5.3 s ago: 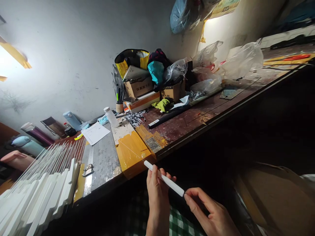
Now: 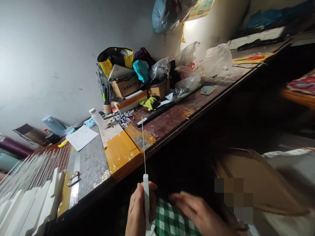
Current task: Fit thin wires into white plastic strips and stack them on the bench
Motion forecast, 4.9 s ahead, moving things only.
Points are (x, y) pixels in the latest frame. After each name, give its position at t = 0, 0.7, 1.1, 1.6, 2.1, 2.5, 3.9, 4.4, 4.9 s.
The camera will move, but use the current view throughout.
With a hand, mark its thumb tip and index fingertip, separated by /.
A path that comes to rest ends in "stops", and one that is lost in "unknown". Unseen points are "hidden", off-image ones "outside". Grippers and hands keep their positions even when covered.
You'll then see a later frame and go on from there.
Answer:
white plastic strip: (147, 200) (161, 205) (158, 206) (153, 188) (150, 178) (151, 177) (150, 176) (144, 182) (144, 191)
thin metal wire: (144, 147) (178, 156) (141, 146) (131, 163) (123, 151) (123, 150) (124, 148) (123, 148) (139, 141)
left hand: (140, 182)/(154, 186) (166, 202)/(165, 205) (153, 189)/(155, 185) (143, 174)/(143, 170) (143, 164)/(141, 166) (142, 162)/(144, 163) (143, 161)/(146, 167) (134, 166)/(140, 169) (138, 173)/(151, 173)

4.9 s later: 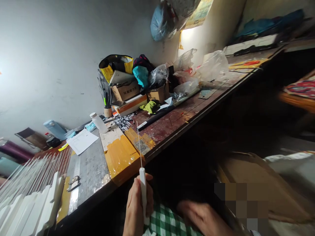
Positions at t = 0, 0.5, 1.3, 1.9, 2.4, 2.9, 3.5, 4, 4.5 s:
white plastic strip: (144, 195) (157, 204) (157, 206) (151, 203) (133, 205) (127, 215) (119, 202) (123, 205) (133, 197)
thin metal wire: (139, 144) (173, 164) (176, 169) (158, 164) (129, 163) (124, 166) (123, 167) (136, 173) hidden
left hand: (138, 176)/(151, 176) (160, 201)/(162, 202) (161, 204)/(162, 201) (152, 199)/(153, 195) (131, 194)/(135, 191) (122, 197)/(133, 199) (123, 196)/(120, 196) (128, 202)/(126, 199) (125, 201)/(126, 193)
right hand: (181, 209)/(177, 217) (168, 169)/(162, 170) (166, 176)/(167, 177) (160, 170)/(155, 169) (144, 146)/(141, 150) (143, 171)/(138, 175) (150, 172)/(146, 176) (142, 172)/(134, 170) (163, 215)/(162, 223)

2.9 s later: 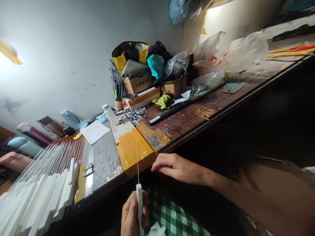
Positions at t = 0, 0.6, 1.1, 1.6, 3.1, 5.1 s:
white plastic strip: (140, 210) (133, 196) (137, 199) (147, 193) (169, 215) (169, 183)
thin metal wire: (137, 161) (136, 161) (151, 169) hidden (173, 165) (137, 148)
left hand: (136, 191)/(146, 194) (137, 191)/(133, 190) (141, 197)/(139, 194) (139, 197)/(139, 187) (169, 206)/(170, 201) (156, 164)/(160, 162)
right hand: (158, 168)/(152, 171) (166, 170)/(161, 174) (157, 169)/(149, 166) (178, 216)/(176, 223) (176, 146)/(170, 142) (193, 211)/(194, 220)

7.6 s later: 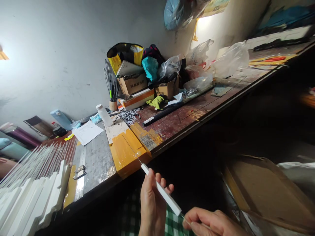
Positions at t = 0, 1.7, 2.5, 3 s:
white plastic strip: (161, 189) (157, 192) (148, 183) (162, 197)
thin metal wire: (133, 151) (133, 151) (134, 142) (179, 166)
left hand: (151, 169)/(154, 173) (146, 170)/(150, 170) (140, 163)/(148, 161) (164, 192)/(171, 197)

